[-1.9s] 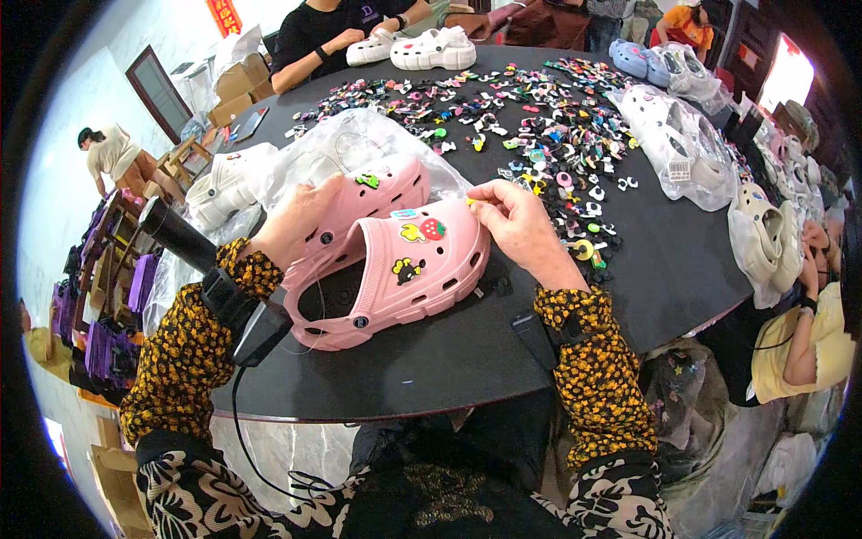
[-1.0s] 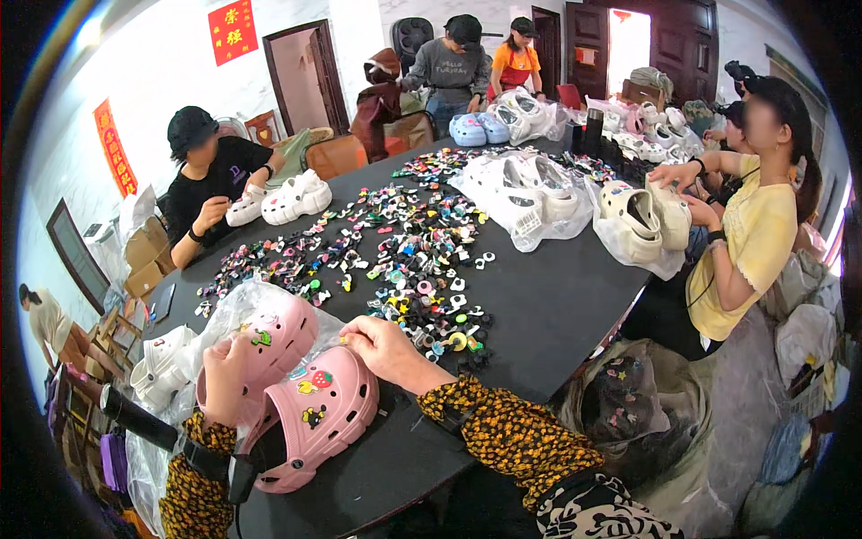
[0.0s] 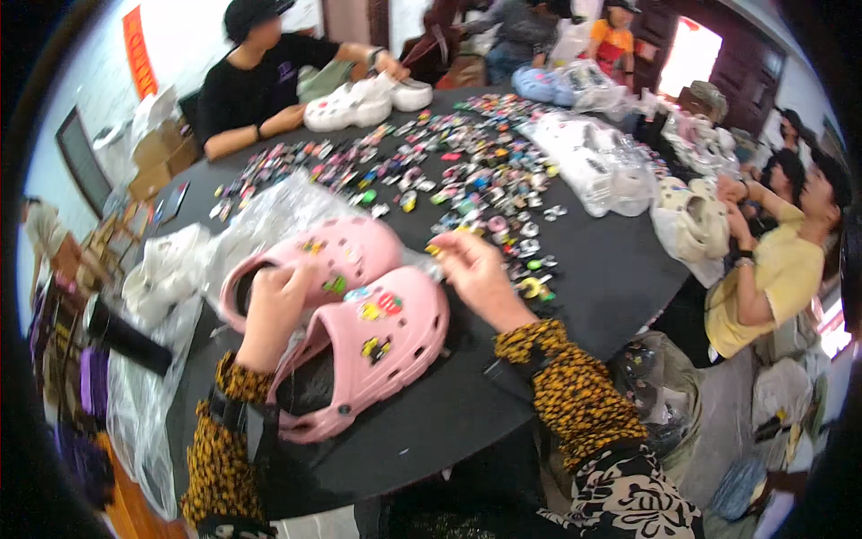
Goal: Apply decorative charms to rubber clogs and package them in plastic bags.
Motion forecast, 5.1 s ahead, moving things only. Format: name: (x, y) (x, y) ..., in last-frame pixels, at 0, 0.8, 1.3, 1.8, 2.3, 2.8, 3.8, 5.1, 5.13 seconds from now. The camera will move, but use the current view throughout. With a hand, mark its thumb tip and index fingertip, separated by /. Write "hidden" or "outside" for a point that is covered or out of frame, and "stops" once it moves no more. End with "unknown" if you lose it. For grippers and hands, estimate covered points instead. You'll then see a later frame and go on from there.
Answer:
pink clog with green dinosaur charm: (323, 259) (316, 263) (297, 259) (294, 260) (293, 261) (299, 265) (323, 259) (334, 268) (336, 267)
pink clog with strawberry charm: (366, 344) (366, 344) (366, 344) (366, 344) (366, 344) (366, 344) (366, 344) (384, 348) (386, 348)
yellow star charm: (434, 249) (433, 240) (337, 249) (343, 252) (339, 262) (339, 271) (341, 263) (349, 269) (352, 268)
left hand: (307, 271)/(300, 295) (314, 278)/(323, 297) (312, 281)/(327, 288) (323, 283)/(337, 287) (324, 289)/(335, 287) (330, 297)/(322, 311) (319, 288)/(320, 310) (331, 290)/(327, 311) (335, 292)/(323, 313)
right hand: (439, 254)/(432, 245) (442, 233)/(438, 229) (360, 248)/(348, 241) (361, 250)/(355, 242) (365, 269)/(347, 261) (378, 296)/(349, 280) (402, 264)/(368, 252) (434, 259)/(420, 238) (435, 260)/(420, 239)

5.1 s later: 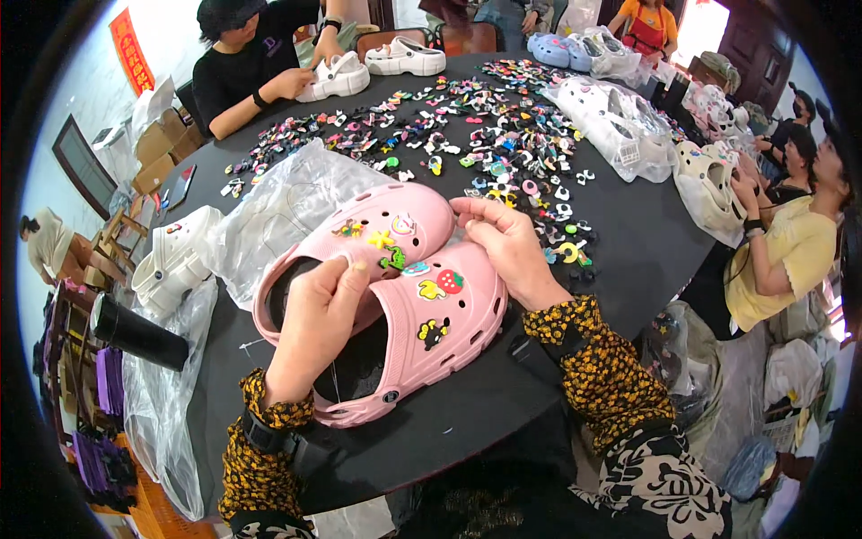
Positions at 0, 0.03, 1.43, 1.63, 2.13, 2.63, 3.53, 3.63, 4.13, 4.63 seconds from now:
pink clog with green dinosaur charm: (364, 240) (366, 238) (241, 166) (263, 163) (291, 190) (308, 200) outside outside (672, 146) (642, 160)
pink clog with strawberry charm: (418, 323) (420, 323) (289, 239) (306, 244) (333, 261) (342, 269) (509, 113) (601, 114) (692, 220) (681, 224)
clear plastic bag: (290, 209) (290, 209) (394, 254) (394, 256) (402, 244) (394, 224) (580, 72) (645, 82) (672, 257) (649, 266)
left hand: (362, 264)/(357, 288) (367, 266)/(353, 290) (225, 237)/(231, 223) (233, 248)/(235, 232) (265, 248)/(263, 249) (284, 246)/(277, 254) (377, 68)/(390, 49) (500, 52)/(493, 43) (671, 170)/(657, 173) (652, 194)/(646, 177)
right hand: (470, 225)/(452, 204) (470, 227)/(453, 204) (462, 239)/(457, 219) (467, 224)/(458, 209) (455, 219)/(446, 208) (439, 245)/(429, 220) (673, 134)/(677, 94) (712, 167)/(720, 134) (702, 265)/(709, 248) (687, 273)/(693, 254)

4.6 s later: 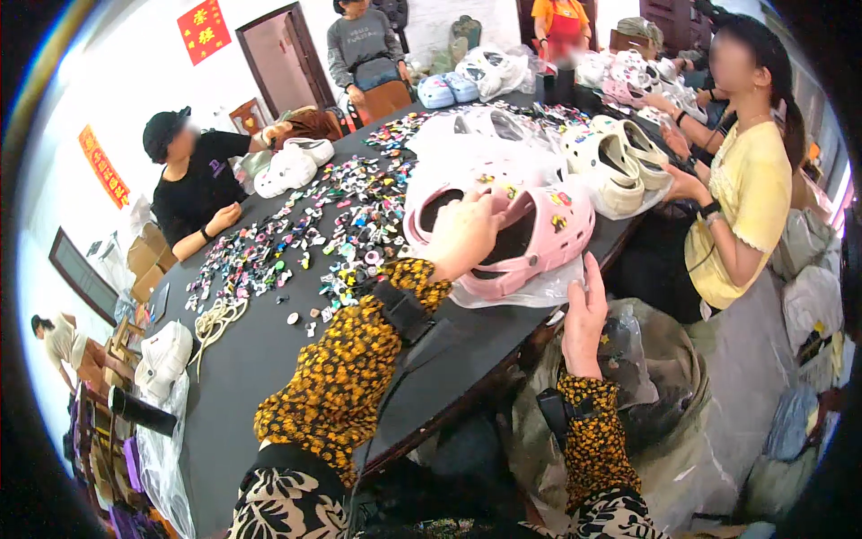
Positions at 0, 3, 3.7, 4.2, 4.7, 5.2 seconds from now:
pink clog with green dinosaur charm: (458, 193) (456, 222) stops
pink clog with strawberry charm: (541, 236) (527, 257) stops
green woven sack: (640, 384) (599, 421) stops
left hand: (494, 218)/(488, 202) (196, 379)/(182, 358) (271, 423)/(280, 414) (277, 430)/(283, 419) (302, 442)/(305, 432) (332, 464)/(336, 451)
right hand: (576, 283)/(585, 257) (535, 453)/(533, 442) (571, 470)/(575, 456) (588, 437)/(590, 433) (605, 429)/(611, 429) (602, 415)/(606, 413)

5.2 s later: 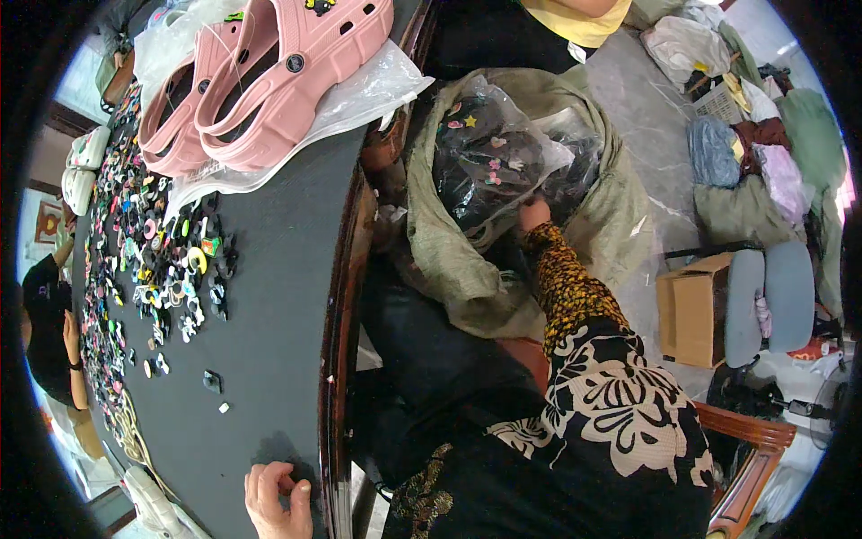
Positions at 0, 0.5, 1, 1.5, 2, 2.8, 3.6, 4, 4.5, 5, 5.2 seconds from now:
bagged pair of white clogs: hidden hidden hidden hidden (590, 238) (618, 252) (596, 247) (647, 206) (174, 511) (136, 438) (150, 429)
left hand: (299, 482)/(287, 467) (293, 466)/(287, 464) (294, 465)/(287, 464) (298, 468)/(288, 469) (294, 467)/(285, 464) (312, 471)/(300, 459) (500, 329)/(509, 279) (515, 348)/(493, 287) (100, 434)/(136, 376) (154, 472)/(152, 454) (163, 467)/(159, 447)
right hand: (524, 200)/(526, 196) (525, 207)/(526, 194) (520, 217)/(515, 205) (536, 221)/(519, 209) (604, 238)/(604, 234) (641, 230)/(648, 229) (674, 222)/(679, 223) (775, 209)/(783, 213) unknown

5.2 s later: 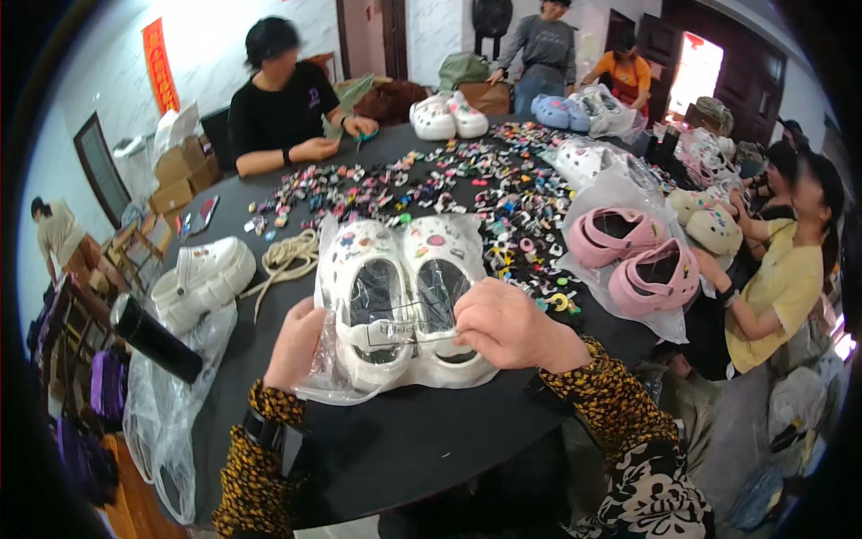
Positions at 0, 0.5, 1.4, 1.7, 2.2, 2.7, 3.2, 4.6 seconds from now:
bagged pair of white clogs: (401, 299) (403, 309) (407, 309) (401, 312) (403, 309) (400, 318) (405, 313) (421, 309)
left hand: (326, 311)/(342, 302) (306, 312)/(303, 289) (361, 345)/(366, 323) (330, 318)/(320, 314) (305, 385)/(300, 372) (296, 405)/(301, 391) (283, 407)/(281, 383) (389, 413)/(394, 379)
right hand: (460, 333)/(465, 327) (500, 251)/(493, 259) (486, 261)/(482, 262) (497, 253)/(490, 254) (518, 233)/(510, 235) (514, 348)/(508, 326) (552, 371)/(551, 342) (422, 434)/(410, 414)

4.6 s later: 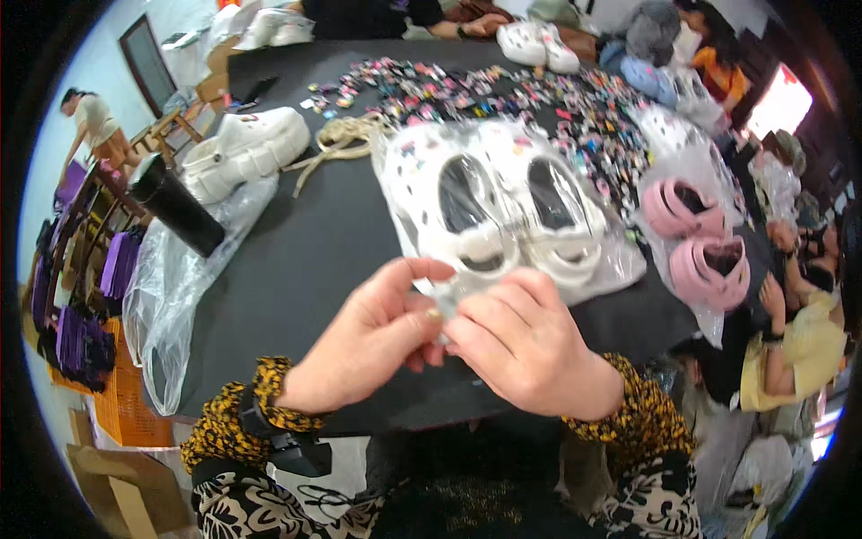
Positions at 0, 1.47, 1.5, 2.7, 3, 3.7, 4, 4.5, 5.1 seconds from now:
bagged pair of white clogs: (498, 209) (532, 217) (532, 217) (521, 226) (513, 220) (505, 219) (497, 220) (507, 221) (545, 214)
left hand: (438, 316)/(451, 278) (357, 313)/(359, 322) (350, 317)/(353, 326) (349, 292)/(344, 277) (420, 319)/(430, 292) (405, 326)/(404, 313) (419, 328)/(426, 264) (417, 287)/(414, 276) (498, 272)/(484, 277)
right hand: (469, 351)/(465, 322) (479, 339)/(487, 323) (480, 341)/(487, 326) (618, 318)/(628, 310) (617, 317)/(627, 307) (524, 360)/(518, 331) (516, 372)/(515, 356) (530, 350)/(529, 325) (567, 324)/(569, 298)

